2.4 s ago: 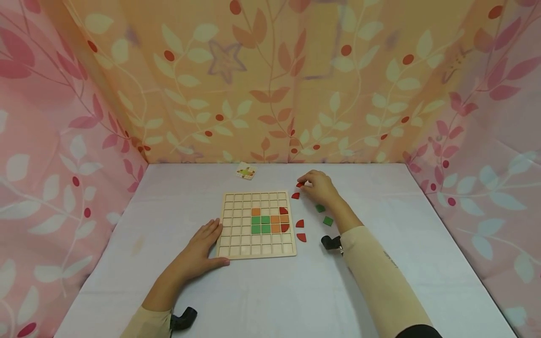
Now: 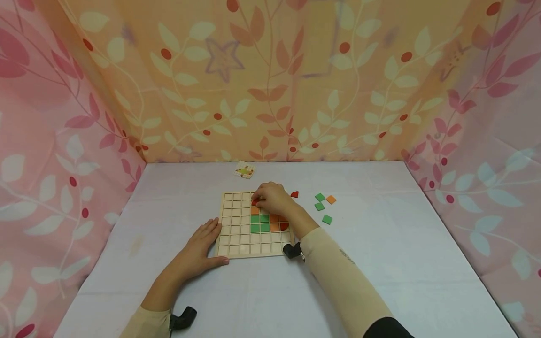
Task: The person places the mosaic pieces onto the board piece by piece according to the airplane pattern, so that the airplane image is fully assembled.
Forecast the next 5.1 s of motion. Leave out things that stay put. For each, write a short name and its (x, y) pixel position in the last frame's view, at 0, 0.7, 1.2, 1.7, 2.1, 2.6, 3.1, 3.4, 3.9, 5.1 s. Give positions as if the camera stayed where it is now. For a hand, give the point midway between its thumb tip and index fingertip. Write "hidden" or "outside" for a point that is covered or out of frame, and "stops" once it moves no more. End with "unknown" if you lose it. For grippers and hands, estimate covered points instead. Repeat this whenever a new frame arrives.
right hand: (251, 203) (251, 204) (251, 205) (251, 205) (253, 203) (269, 195) (294, 202) (307, 203) (321, 201) (330, 198)

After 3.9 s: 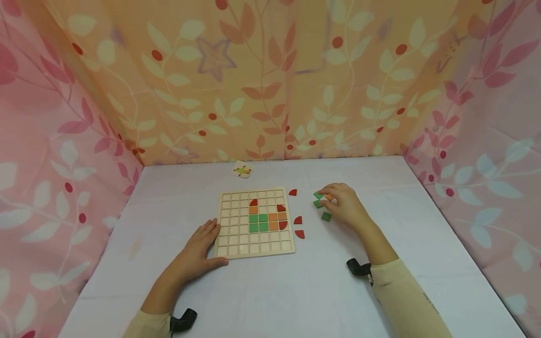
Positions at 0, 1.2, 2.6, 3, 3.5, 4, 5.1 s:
orange square tile: (330, 198) (329, 196) (316, 190) (293, 198) (267, 211) (258, 224) (254, 238)
right hand: (319, 198) (329, 195) (314, 190) (291, 199) (264, 213) (255, 227) (251, 240)

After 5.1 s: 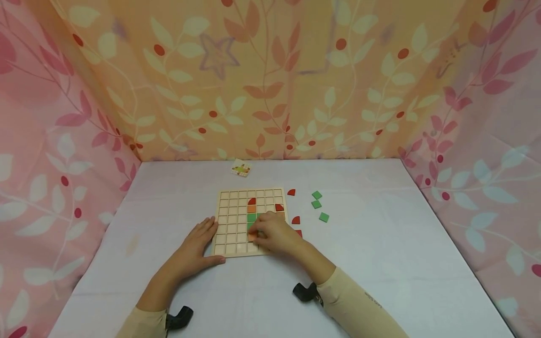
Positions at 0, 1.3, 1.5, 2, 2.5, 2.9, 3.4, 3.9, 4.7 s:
right hand: (248, 239) (248, 237) (251, 232) (288, 223) (297, 228) (300, 231) (296, 236) (295, 237) (293, 226)

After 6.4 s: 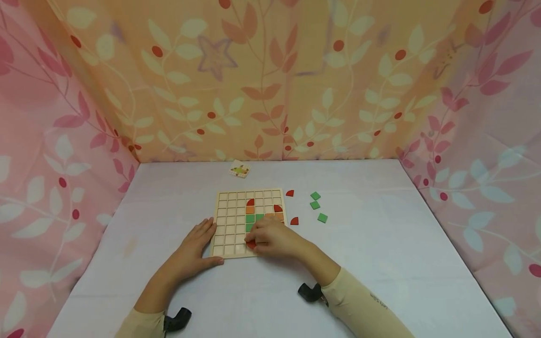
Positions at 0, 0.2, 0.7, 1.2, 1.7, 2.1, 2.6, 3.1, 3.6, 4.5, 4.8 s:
right hand: (248, 248) (249, 249) (247, 251) (247, 251) (248, 250) (247, 251) (248, 251) (247, 250) (250, 246) (312, 208) (320, 210)

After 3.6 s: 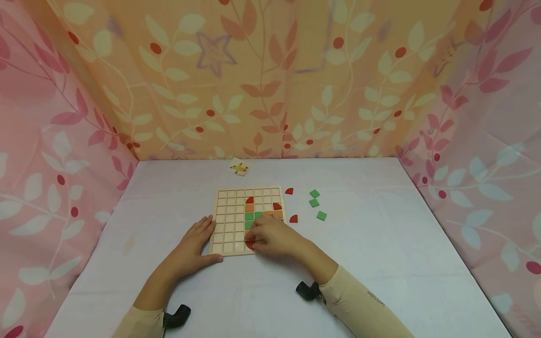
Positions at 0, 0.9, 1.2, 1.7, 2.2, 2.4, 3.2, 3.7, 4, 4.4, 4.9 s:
green square tile: (321, 216) (321, 216) (321, 216) (321, 216) (321, 215) (322, 215) (306, 207) (273, 203) (258, 206) (245, 210) (239, 216)
right hand: (249, 244) (311, 206) (319, 208) (321, 216) (320, 217) (320, 217) (304, 208) (271, 204) (255, 206) (242, 211) (234, 216)

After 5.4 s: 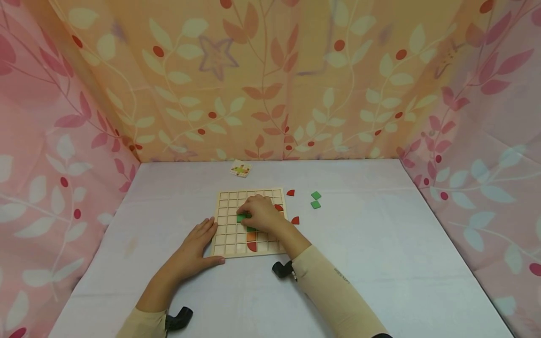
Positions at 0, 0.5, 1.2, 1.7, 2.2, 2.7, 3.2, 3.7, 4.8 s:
right hand: (237, 219) (236, 220) (246, 211) (278, 201) (294, 197) (307, 194) (314, 202) (314, 205) (313, 207)

